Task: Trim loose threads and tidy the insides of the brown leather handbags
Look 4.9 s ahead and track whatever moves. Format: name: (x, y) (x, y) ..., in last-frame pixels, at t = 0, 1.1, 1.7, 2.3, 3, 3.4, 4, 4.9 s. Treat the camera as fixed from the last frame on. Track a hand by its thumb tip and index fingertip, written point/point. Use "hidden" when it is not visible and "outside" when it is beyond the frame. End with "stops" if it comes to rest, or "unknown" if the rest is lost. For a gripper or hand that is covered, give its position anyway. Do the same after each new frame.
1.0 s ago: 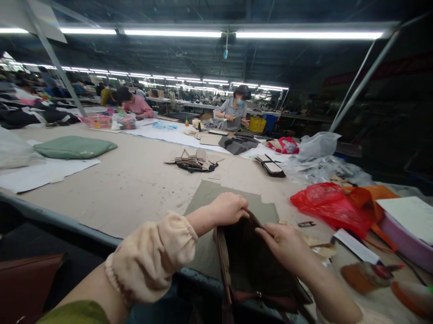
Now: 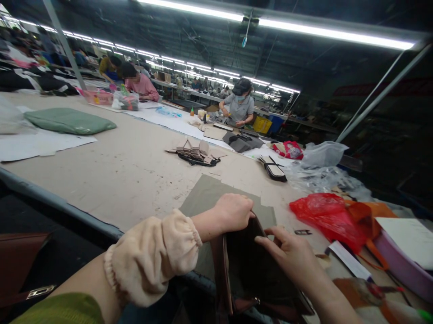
brown leather handbag: (256, 274) (244, 272) (250, 273) (252, 270) (256, 272) (256, 270) (256, 279) (230, 276)
left hand: (255, 214)/(248, 212) (221, 212)/(244, 203) (247, 215)/(241, 214) (250, 211)/(242, 211) (248, 209)/(242, 211) (248, 208)/(243, 210) (245, 208)/(239, 210) (240, 211)/(234, 213)
right hand: (259, 239)/(264, 237) (258, 225)/(263, 239) (257, 221)/(259, 232) (258, 219)/(261, 232) (258, 219)/(255, 213) (260, 219)/(257, 215) (269, 215)/(257, 214) (278, 279)/(269, 279)

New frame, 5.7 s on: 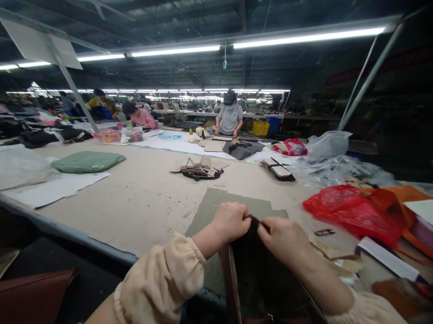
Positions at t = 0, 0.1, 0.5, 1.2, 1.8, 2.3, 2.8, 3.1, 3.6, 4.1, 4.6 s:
brown leather handbag: (262, 281) (263, 279) (265, 277) (263, 269) (265, 267) (266, 270) (263, 268) (265, 266) (261, 262) stops
left hand: (248, 217)/(244, 220) (248, 218)/(245, 220) (249, 217)/(246, 219) (231, 222)/(241, 208) (243, 220)/(245, 215) (246, 217)/(246, 219) (243, 215)/(244, 217) (242, 215)/(245, 218) (241, 221)/(239, 204) (234, 217)/(237, 212) (234, 217)/(236, 216)
right hand: (261, 223)/(266, 233) (263, 222)/(267, 232) (261, 218)/(255, 223) (263, 218)/(268, 230) (265, 219)/(269, 228) (266, 219)/(269, 228) (261, 223)/(254, 209) (254, 215)/(248, 214) (250, 214)/(247, 218) (248, 215)/(239, 216) (248, 214)/(246, 218)

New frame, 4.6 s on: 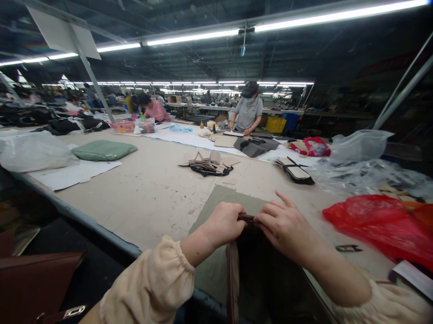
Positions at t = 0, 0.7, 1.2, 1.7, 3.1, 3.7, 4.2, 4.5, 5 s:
brown leather handbag: (272, 281) (269, 279) (269, 280) (272, 279) (276, 278) (276, 277) (273, 277) (273, 279) (286, 289)
left hand: (243, 222)/(245, 221) (244, 219)/(243, 223) (246, 219)/(242, 225) (249, 218)/(245, 222) (260, 221)/(257, 222) (261, 220)/(257, 223) (260, 219)/(256, 223) (259, 219)/(256, 220) (264, 226)/(263, 225)
right hand: (261, 222)/(258, 226) (261, 221)/(260, 223) (259, 219)/(259, 222) (261, 221)/(264, 226) (274, 223)/(274, 225) (275, 223)/(268, 222) (274, 222)/(267, 222) (278, 237)/(271, 212) (285, 233)/(270, 227)

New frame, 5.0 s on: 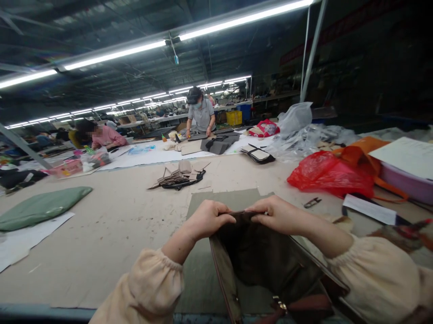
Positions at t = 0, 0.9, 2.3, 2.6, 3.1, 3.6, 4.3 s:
brown leather handbag: (267, 272) (259, 292) (261, 301) (260, 293) stops
left hand: (234, 220)/(235, 219) (231, 221)/(227, 223) (228, 224)/(222, 227) (228, 224)/(222, 227) (227, 223)/(222, 227) (228, 223)/(223, 226) (231, 228)/(224, 230)
right hand: (254, 219)/(241, 219) (236, 240)/(246, 244) (232, 250)/(235, 242) (233, 236)/(234, 238) (229, 245)/(237, 243) (238, 235)/(239, 237) (234, 238)/(234, 238)

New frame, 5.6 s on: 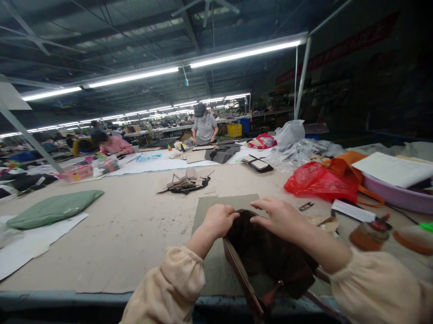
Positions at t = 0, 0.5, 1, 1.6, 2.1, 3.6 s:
left hand: (238, 214)/(233, 218) (238, 214)/(234, 221) (236, 220)/(236, 213) (232, 210)/(234, 217) (235, 214)/(234, 217) (230, 200)/(227, 210)
right hand: (253, 220)/(249, 209) (244, 212)/(239, 212) (244, 210)/(244, 216) (241, 211)/(244, 217) (241, 214)/(239, 216) (281, 236)/(273, 236)

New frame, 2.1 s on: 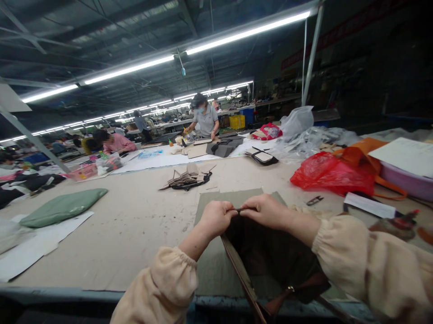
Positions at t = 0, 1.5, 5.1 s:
left hand: (236, 212)/(235, 216) (229, 198)/(228, 208) unknown
right hand: (243, 213)/(241, 215) (287, 238)/(279, 237) unknown

